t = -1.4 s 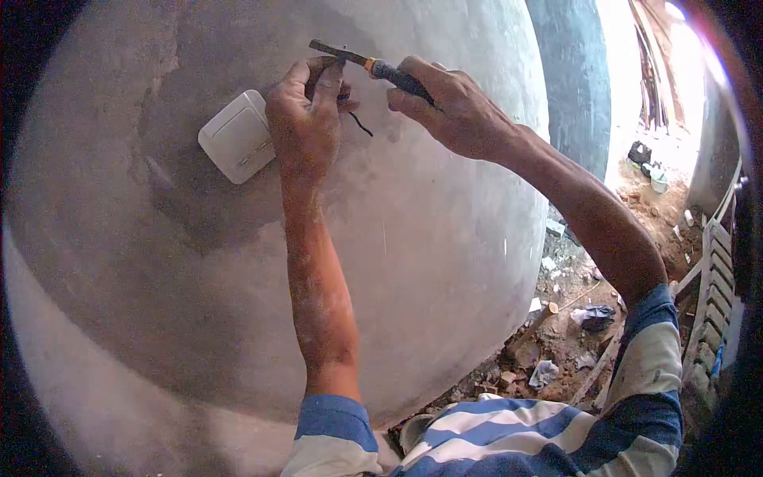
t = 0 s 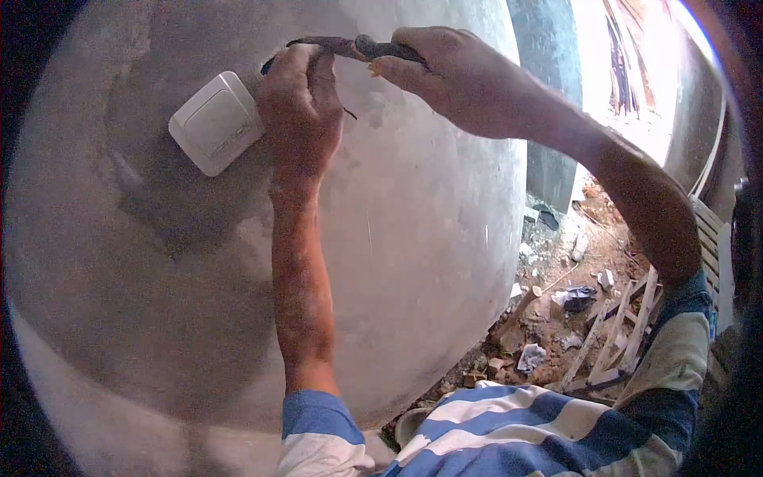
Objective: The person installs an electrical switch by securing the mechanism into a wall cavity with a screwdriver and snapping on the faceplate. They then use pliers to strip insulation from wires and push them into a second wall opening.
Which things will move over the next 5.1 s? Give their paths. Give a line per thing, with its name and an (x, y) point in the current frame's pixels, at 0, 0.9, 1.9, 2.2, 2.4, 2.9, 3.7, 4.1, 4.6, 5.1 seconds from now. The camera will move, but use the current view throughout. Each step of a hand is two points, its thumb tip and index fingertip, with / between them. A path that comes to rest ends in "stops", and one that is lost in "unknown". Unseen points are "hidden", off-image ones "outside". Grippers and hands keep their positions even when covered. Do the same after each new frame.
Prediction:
pliers with black and yellow handles: (361, 48) (358, 50) (507, 122) (524, 287) (527, 306) (525, 319) (551, 336) (558, 338) (557, 343) (553, 339)
blue wire: hidden (328, 30) (272, 48) stops
black wire: (349, 113) (349, 113) (349, 113) (349, 113) (349, 113) (349, 113) (367, 101) (368, 88) (369, 72) (370, 56)
left hand: (332, 57)/(328, 58) (339, 50)/(324, 62) (377, 90)/(307, 55) (329, 120)/(284, 92) (323, 102)/(309, 87) (301, 59)/(290, 55) (334, 108)/(342, 94) (352, 91)/(357, 77) (365, 74)/(355, 69) (338, 65)/(345, 51)
right hand: (369, 77)/(399, 66) (375, 79)/(391, 73) (508, 149)/(501, 147) (516, 292)/(510, 298) (518, 308)/(512, 317) (517, 320)/(511, 324) (545, 331)/(540, 339) (551, 335)/(547, 342) (552, 338)/(548, 344) (546, 334)/(543, 341)

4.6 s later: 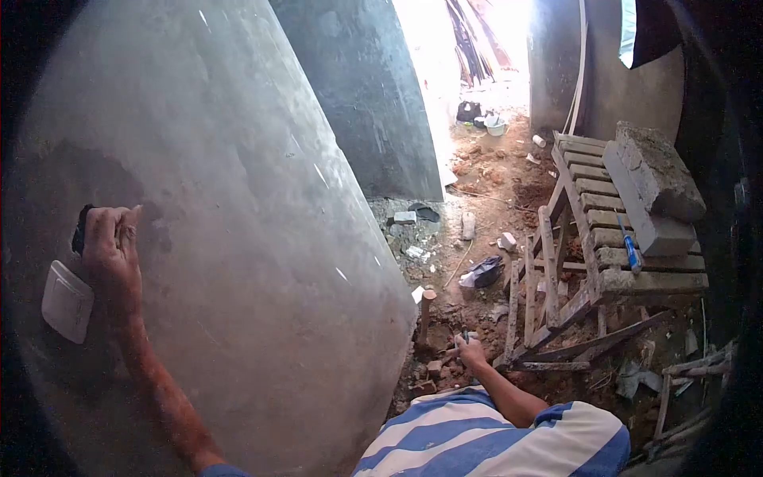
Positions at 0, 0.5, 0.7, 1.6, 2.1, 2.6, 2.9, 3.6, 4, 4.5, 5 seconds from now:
pliers with black and yellow handles: (465, 337) (460, 335) (451, 318) (253, 232) (228, 231) (204, 225) (174, 228) (144, 213) (142, 214) (143, 215) (144, 224)
black wire: (125, 220) (120, 206) (117, 199) (106, 217) (112, 204) (109, 226) (114, 221) stops
left hand: (132, 212)/(124, 212) (112, 215)/(114, 198) (107, 211)/(109, 193) (109, 214)/(108, 204) (107, 209)/(109, 199) (119, 219)/(114, 214) (120, 213)/(117, 208) (117, 212)/(113, 205) (116, 212)/(112, 206) (110, 220)/(106, 208) (107, 222)/(110, 217)
right hand: (457, 336)/(457, 341) (449, 334)/(452, 340) (440, 321)/(443, 326) (256, 264)/(256, 253) (233, 259)/(239, 250) (210, 262)/(223, 261) (179, 264)/(196, 257) (156, 251)/(159, 230) (156, 251)/(169, 239) (156, 251)/(157, 234) (159, 253)/(169, 240)

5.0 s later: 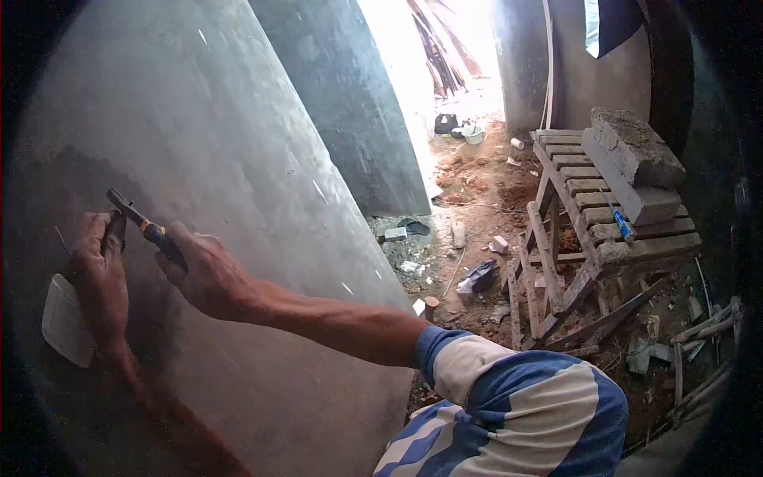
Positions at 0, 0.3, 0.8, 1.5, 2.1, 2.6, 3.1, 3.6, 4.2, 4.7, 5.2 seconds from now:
pliers with black and yellow handles: (148, 228) (151, 225) (144, 225) (150, 233) (152, 221) (156, 219) (328, 134) (471, 320) (510, 359) (524, 359) (513, 339)
black wire: (117, 216) hidden hidden hidden hidden hidden hidden (130, 235) hidden hidden hidden
left hand: (109, 226)/(111, 223) (116, 221)/(115, 226) (109, 221)/(112, 217) (109, 237)/(105, 223) (137, 219)/(126, 211) (139, 222)/(125, 219) (133, 227)/(116, 243) (144, 228)/(121, 217) (117, 288)/(117, 280) (112, 285)/(99, 280) (134, 282)/(126, 283)
right hand: (163, 258)/(173, 244) (164, 256)/(180, 249) (160, 254)/(173, 243) (164, 263)/(173, 247) (168, 241)/(191, 241) (176, 241)/(194, 241) (298, 141)/(297, 136) (470, 331)/(475, 326) (506, 364)/(511, 365) (522, 361)/(525, 363) (511, 344)/(516, 346)

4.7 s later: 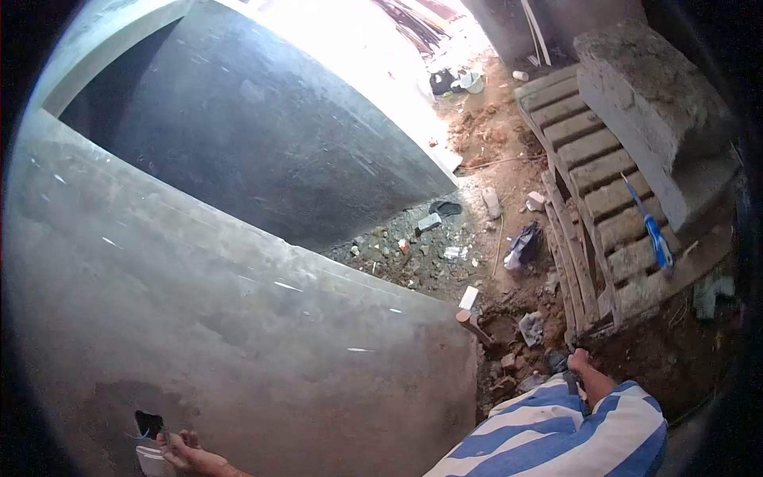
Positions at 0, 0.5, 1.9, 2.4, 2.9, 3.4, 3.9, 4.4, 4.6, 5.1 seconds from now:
pliers with black and yellow handles: (572, 353) (557, 335) hidden (566, 398) (650, 327) (619, 195) (622, 190) stops
left hand: (166, 435)/(158, 431) (175, 432)/(174, 427) (164, 465)/(158, 459) (141, 414)/(133, 402) (172, 434)/(166, 423) (172, 446)/(161, 438) (171, 455)/(165, 449) (250, 410)/(241, 414) (274, 329)/(284, 315) (264, 325)/(263, 324)
right hand: (569, 356)/(574, 356) (554, 342)/(562, 340) (575, 350)/(584, 349) (560, 406)/(568, 399) (632, 374)/(639, 358) (614, 211)/(625, 195) (660, 214)/(659, 209) (689, 238)/(686, 225) stops

